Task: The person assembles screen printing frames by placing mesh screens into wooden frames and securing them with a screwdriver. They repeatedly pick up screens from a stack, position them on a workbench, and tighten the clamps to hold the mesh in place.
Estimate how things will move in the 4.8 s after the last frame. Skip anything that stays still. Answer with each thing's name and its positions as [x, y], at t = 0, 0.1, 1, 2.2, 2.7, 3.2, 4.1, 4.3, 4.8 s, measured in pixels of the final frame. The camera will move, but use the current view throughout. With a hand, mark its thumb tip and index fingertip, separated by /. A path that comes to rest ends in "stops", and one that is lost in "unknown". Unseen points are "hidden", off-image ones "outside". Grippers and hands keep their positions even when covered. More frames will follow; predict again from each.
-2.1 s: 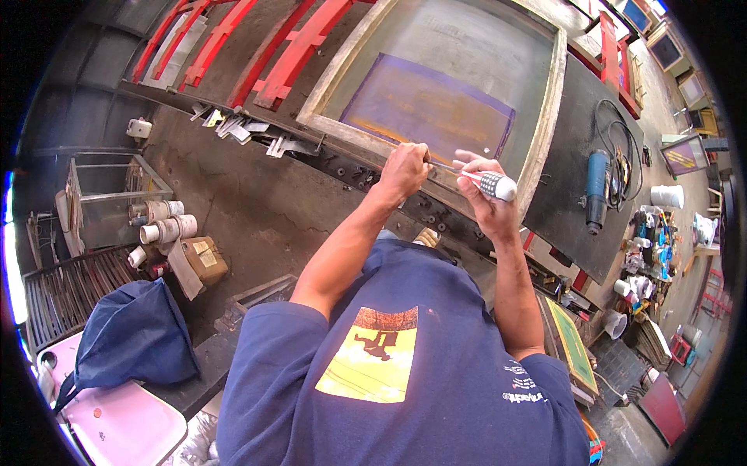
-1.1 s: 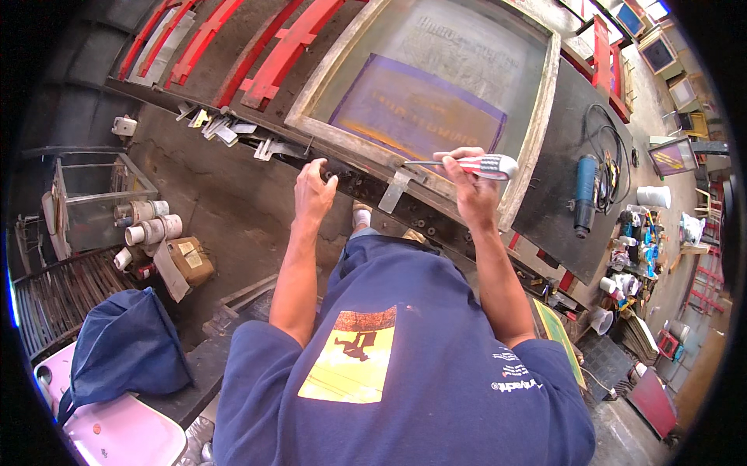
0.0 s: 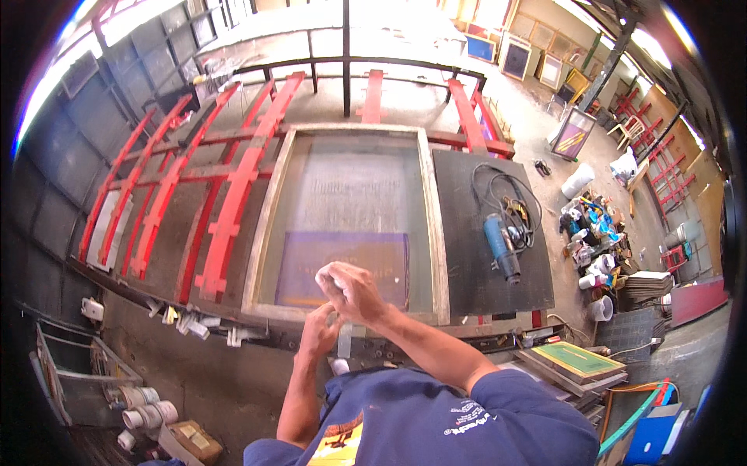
screwdriver with flag-pattern handle: [338, 285] [334, 282] [315, 293] [320, 299] [319, 303] [316, 308] [326, 295] [330, 298] [324, 290]
left hand: [341, 317]/[339, 306] [341, 316]/[340, 299] [340, 309]/[333, 300] [334, 307]/[325, 299] [333, 309]/[324, 299] [331, 304]/[321, 297] [339, 305]/[330, 298] [337, 299]/[326, 298] [338, 300]/[324, 286]
right hand: [317, 280]/[323, 281] [312, 281]/[320, 284] [301, 309]/[302, 305] [312, 309]/[308, 282] [317, 309]/[311, 286] [312, 315]/[310, 291] [322, 308]/[320, 281] stops

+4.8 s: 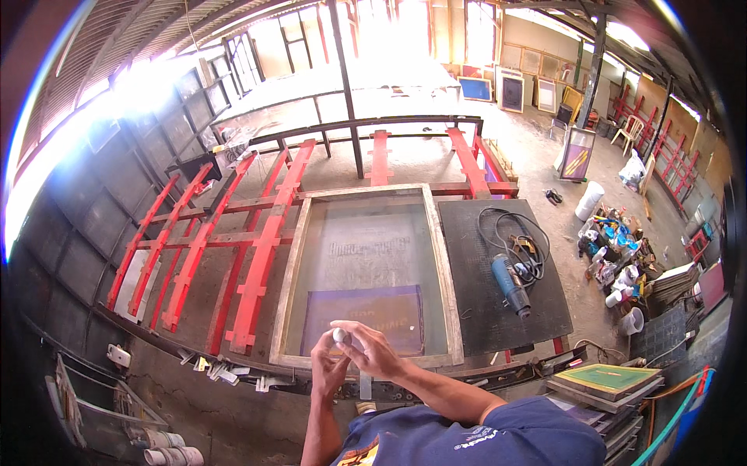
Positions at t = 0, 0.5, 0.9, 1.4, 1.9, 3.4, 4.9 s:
screwdriver with flag-pattern handle: [340, 337] [341, 341] [343, 339] [365, 338] [391, 346] [361, 402] [425, 406]
flat metal bracket: [365, 386] [365, 386] [365, 386] [365, 386] [365, 386] [365, 386] [242, 370]
left hand: [355, 346]/[343, 335] [353, 351]/[341, 340] [357, 344]/[341, 336] [358, 372]/[351, 361] [366, 362]/[361, 357] [322, 391]/[321, 389] [232, 367]/[237, 370]
right hand: [336, 348]/[335, 327] [341, 348]/[337, 325] [342, 345]/[341, 321] [368, 338]/[365, 311] [395, 343]/[406, 318] [366, 413]/[364, 399] [428, 391]/[423, 395]

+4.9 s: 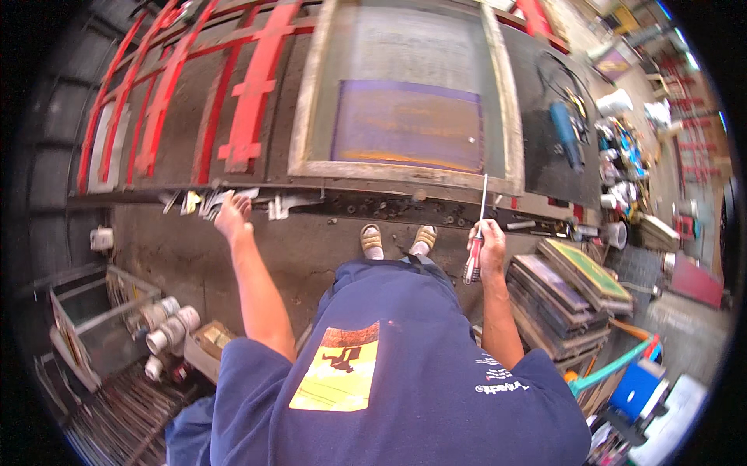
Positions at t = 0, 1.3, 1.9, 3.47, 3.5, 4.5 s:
screwdriver with flag-pattern handle: [477, 239] [522, 227] [630, 291] [589, 263] [590, 262] [588, 278]
wooden screen frame with purple stencil: [409, 79] [449, 87] [680, 169] [634, 253] [633, 254] [622, 279]
left hand: [229, 195]/[235, 198] [296, 90]/[305, 99] unknown
right hand: [484, 221]/[477, 226] [523, 180]/[527, 192] [646, 271]/[632, 270] [590, 256]/[591, 251] [591, 257]/[591, 251] [594, 278]/[593, 270]

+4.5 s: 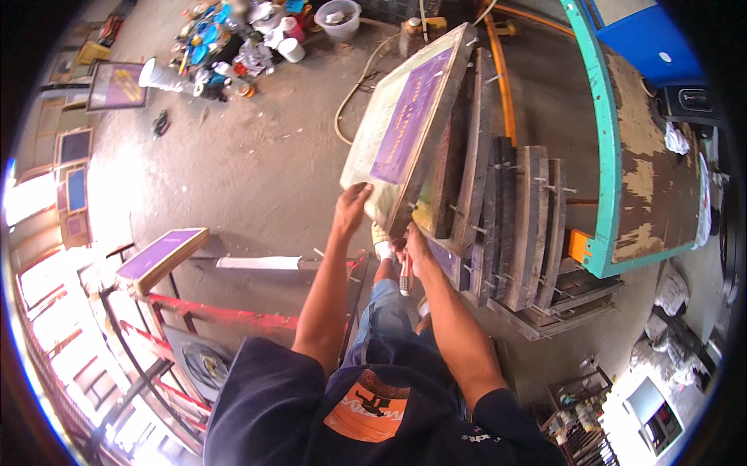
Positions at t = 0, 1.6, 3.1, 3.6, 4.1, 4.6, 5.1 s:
screwdriver with flag-pattern handle: [406, 266] [369, 158] [506, 344] [523, 398] [510, 420] [505, 455] [503, 453]
yellow-edged screen frame with green mesh: [449, 163] [475, 171] [436, 144] stops
right hand: [409, 220]/[392, 235] [366, 157]/[372, 159] [505, 329]/[498, 329] [540, 380]/[528, 377] [504, 428]/[499, 422] [501, 455]/[508, 450] [493, 459]/[500, 454]

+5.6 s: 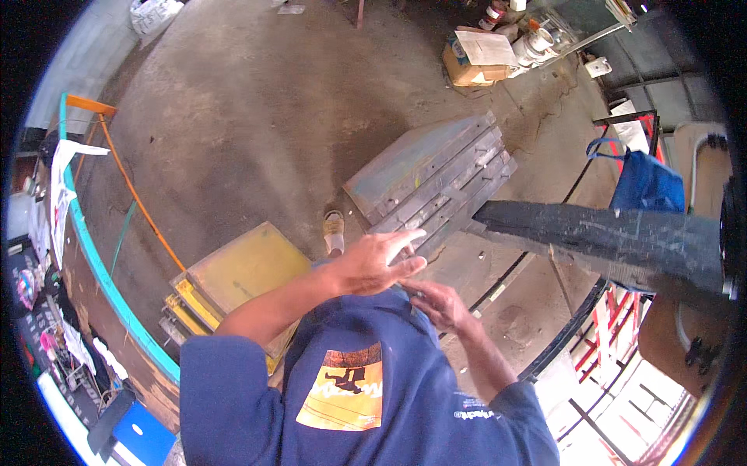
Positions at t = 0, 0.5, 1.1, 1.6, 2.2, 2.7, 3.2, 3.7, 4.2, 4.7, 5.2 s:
screwdriver with flag-pattern handle: [418, 298] [435, 324] [428, 318] [449, 224] outside hidden outside [280, 428] [293, 435] [326, 420] [380, 406]
wooden screen frame with pale stained mesh: [409, 163] [405, 149] [386, 110] [273, 162] outside outside outside outside outside [290, 463] [280, 444]
left hand: [422, 261]/[420, 233] [420, 190]/[409, 159] [367, 121]/[355, 112] [251, 183]/[226, 189] outside outside outside outside outside [289, 465]/[294, 464] [279, 443]/[282, 443]
right hand: [414, 302]/[406, 283] [451, 306]/[446, 306] [446, 300]/[433, 310] [445, 206]/[442, 227] unknown

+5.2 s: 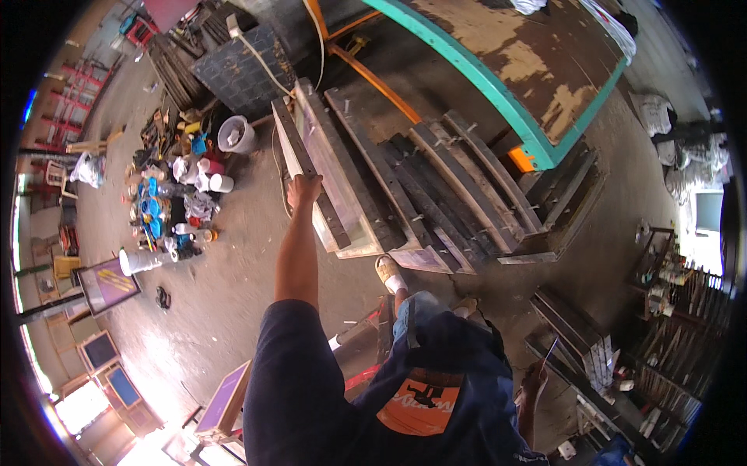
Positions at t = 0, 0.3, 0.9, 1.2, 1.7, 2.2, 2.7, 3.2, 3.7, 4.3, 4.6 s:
screwdriver with flag-pattern handle: [537, 375] [520, 384] [533, 391] [522, 402] [551, 392] [602, 354] [623, 324] [651, 378] outside outside outside
wooden screen frame with pale stained mesh: [308, 177] [324, 183] hidden hidden hidden hidden hidden hidden hidden hidden hidden
wooden screen frame with teal and purple stencil: [587, 346] [587, 346] [587, 346] [587, 346] [589, 342] [623, 319] [702, 307] hidden hidden outside outside
left hand: [316, 179]/[307, 181] [331, 175]/[326, 176] [624, 325]/[624, 317] [607, 353]/[607, 346] [592, 354]/[599, 347] [639, 321]/[641, 312] [710, 326]/[712, 317] unknown
right hand: [543, 360]/[529, 371] [526, 373]/[515, 378] [545, 388]/[534, 387] [530, 409]/[525, 401] [551, 404]/[550, 393] [608, 347]/[602, 345] [637, 321]/[627, 305] [643, 400]/[650, 373] outside outside outside

